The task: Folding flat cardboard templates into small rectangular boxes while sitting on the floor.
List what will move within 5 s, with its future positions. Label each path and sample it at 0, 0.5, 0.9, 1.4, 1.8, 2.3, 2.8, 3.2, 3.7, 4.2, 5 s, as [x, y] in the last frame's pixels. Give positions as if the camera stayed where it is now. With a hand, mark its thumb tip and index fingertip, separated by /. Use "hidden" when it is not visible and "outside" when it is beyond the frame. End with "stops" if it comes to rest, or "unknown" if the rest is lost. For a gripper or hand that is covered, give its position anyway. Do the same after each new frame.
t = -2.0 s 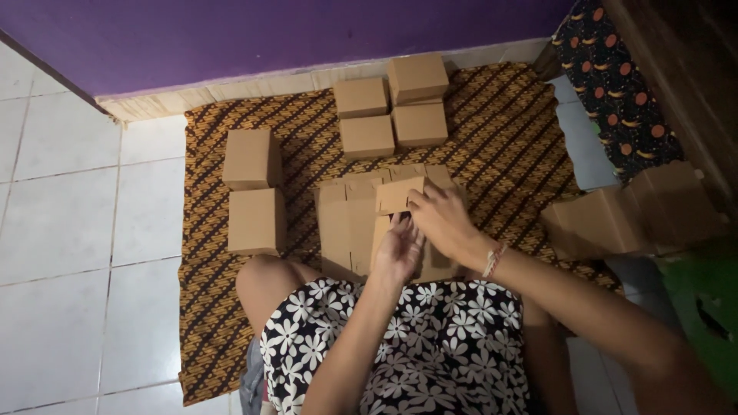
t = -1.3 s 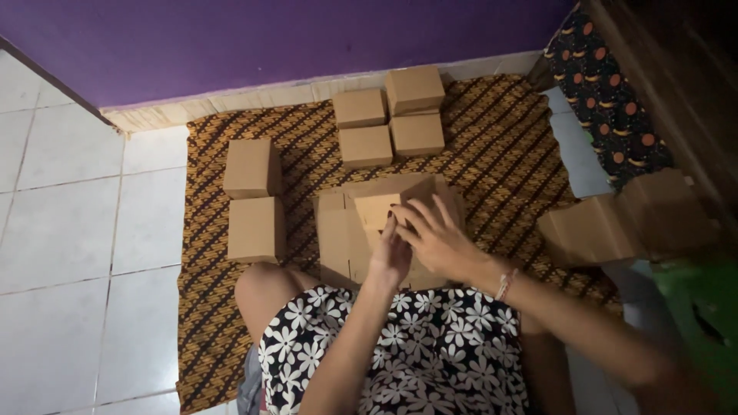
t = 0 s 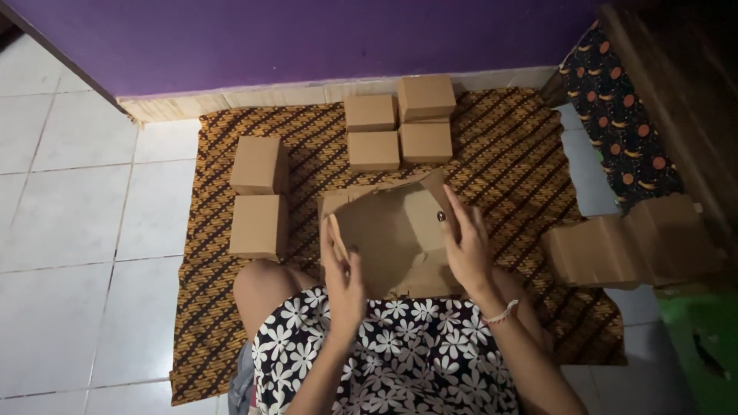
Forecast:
brown cardboard box: [390, 234] [389, 225] [402, 223] [394, 224] [392, 221] [391, 220] [392, 217] [386, 218] [403, 241] [405, 242] [407, 245]
left hand: [359, 250]/[327, 218] [392, 261]/[338, 214] [383, 288]/[342, 208] [382, 275]/[330, 212] [399, 274]/[341, 216] [397, 269]/[344, 214] [412, 269]/[346, 208] [408, 268]/[342, 211] [398, 255]/[346, 215] [382, 240]/[357, 215] [376, 249]/[368, 218]
right hand: [440, 221]/[444, 189] [413, 235]/[417, 193] [432, 219]/[435, 176] [425, 226]/[427, 185] [404, 240]/[407, 196] [406, 237]/[406, 195] [409, 236]/[410, 190] [409, 243]/[413, 193] [402, 241]/[420, 197] [409, 240]/[413, 216] [418, 235]/[408, 203]

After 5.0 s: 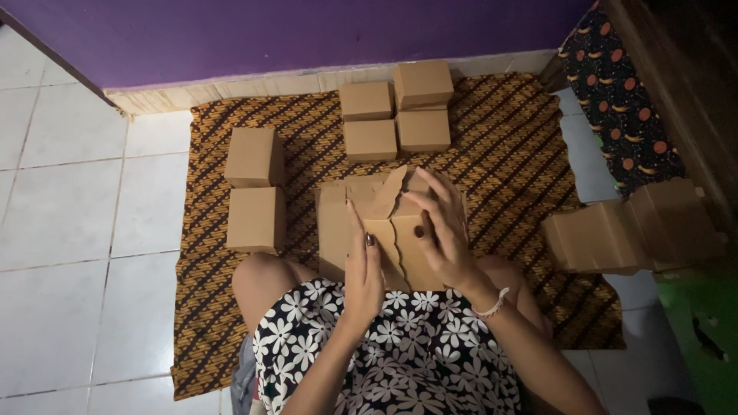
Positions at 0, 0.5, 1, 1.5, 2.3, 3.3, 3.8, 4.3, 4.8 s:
brown cardboard box: [401, 237] [403, 242] [411, 244] [410, 231] [418, 214] [425, 131] stops
left hand: [369, 243]/[361, 211] [377, 237]/[366, 199] [397, 236]/[387, 199] [409, 276]/[358, 216] [361, 282]/[322, 236] unknown
right hand: [412, 227]/[401, 195] [431, 227]/[413, 174] [420, 213]/[430, 185] [461, 236]/[447, 222] [453, 226]/[456, 219] [451, 136]/[458, 143] [446, 138]/[448, 148] [450, 173]/[455, 173] [434, 268]/[432, 265]

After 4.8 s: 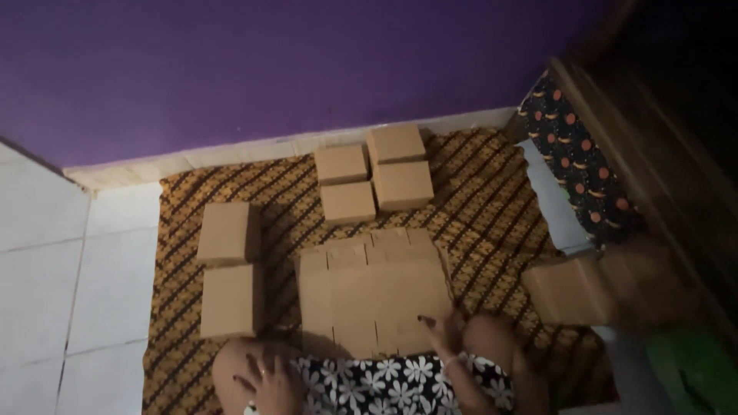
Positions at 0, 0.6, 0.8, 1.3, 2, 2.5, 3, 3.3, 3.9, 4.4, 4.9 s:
flat cardboard box template: [372, 296] [364, 304] [367, 303] [383, 313] [360, 375] [357, 381] [362, 362] [366, 356] [382, 329] [378, 319] [375, 317]
left hand: [293, 369]/[279, 355] [279, 384]/[269, 376] [282, 385]/[269, 373] [385, 356]/[342, 298] [333, 370]/[347, 325] [333, 378]/[357, 346] [335, 361]/[305, 333] [350, 345]/[351, 353] [374, 325]/[371, 312] [378, 314]/[374, 297] [376, 316]/[370, 298]
right hand: [421, 321]/[419, 317] [428, 307]/[435, 302] [442, 307]/[442, 297] [406, 374]/[403, 370] [418, 324]/[416, 296] [395, 324]/[386, 316] [401, 323]/[395, 315] [403, 342]/[399, 336] [405, 309]/[403, 308] [397, 301]/[395, 298] [390, 299]/[391, 296]

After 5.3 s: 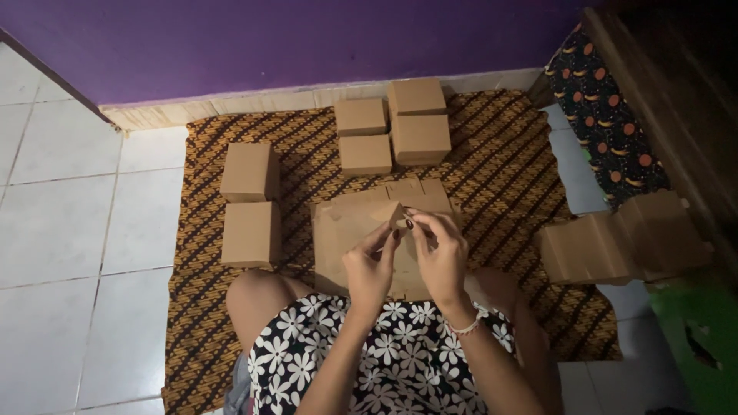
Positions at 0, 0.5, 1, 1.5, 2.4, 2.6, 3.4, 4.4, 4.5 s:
left hand: [396, 235]/[391, 220] [394, 232]/[389, 219] [393, 234]/[390, 220] [390, 239]/[386, 220] [383, 239]/[384, 236] [380, 237]/[370, 227] [431, 283]/[429, 284] [408, 265]/[412, 278] [414, 270]/[415, 287]
right hand: [412, 220]/[411, 215] [409, 216]/[409, 213] [405, 220]/[406, 217] [405, 227]/[403, 226] [400, 267]/[385, 245] [376, 290]/[371, 240] [420, 224]/[447, 193] [418, 258]/[417, 242] [416, 254]/[425, 248]

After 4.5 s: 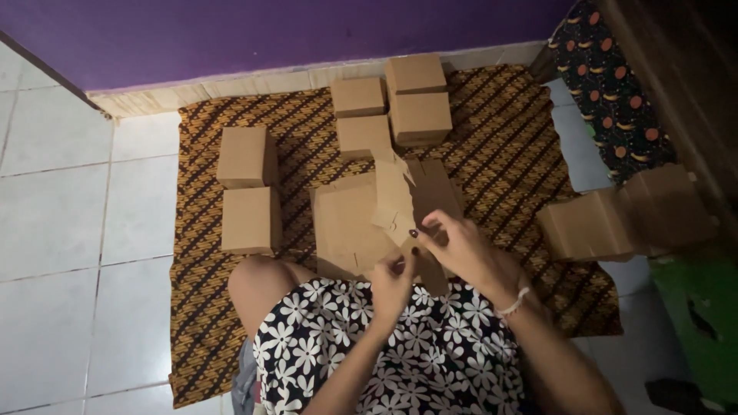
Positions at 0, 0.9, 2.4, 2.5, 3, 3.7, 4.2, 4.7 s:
flat cardboard box template: [400, 217] [412, 220] stops
left hand: [415, 250]/[416, 267] [440, 255]/[420, 272] [452, 258]/[445, 251] [451, 257]/[446, 250] [451, 253]/[444, 246] [449, 254]/[442, 244] [449, 256]/[443, 243] [444, 252]/[442, 240]
right hand: [416, 233]/[425, 228] [451, 246]/[448, 250] [457, 240]/[464, 243] [458, 240]/[465, 242] [451, 247]/[464, 245] [451, 247]/[465, 247] [448, 247]/[457, 245] [450, 241]/[458, 242]

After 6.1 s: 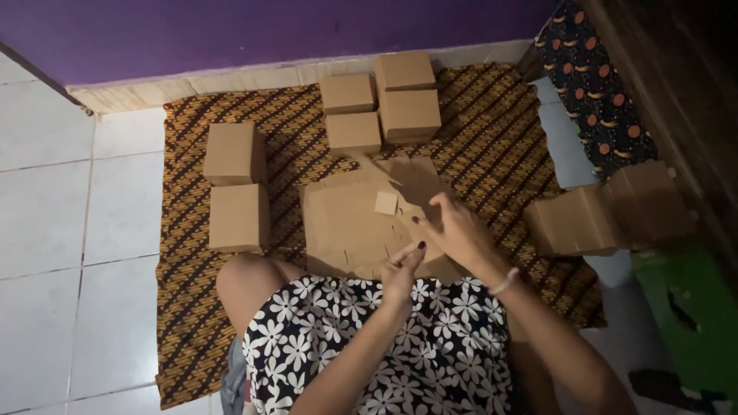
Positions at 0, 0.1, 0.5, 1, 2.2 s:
flat cardboard box template: [407, 211] [405, 209] [398, 206] [383, 208] [389, 224]
left hand: [429, 244]/[420, 241] [434, 246]/[424, 244] [410, 228]/[402, 237] [385, 229]/[388, 226] [394, 238]/[395, 245]
right hand: [423, 222]/[435, 205] [412, 218]/[427, 196] [417, 197]/[421, 198] [402, 212]/[405, 210] [404, 214]/[402, 218]

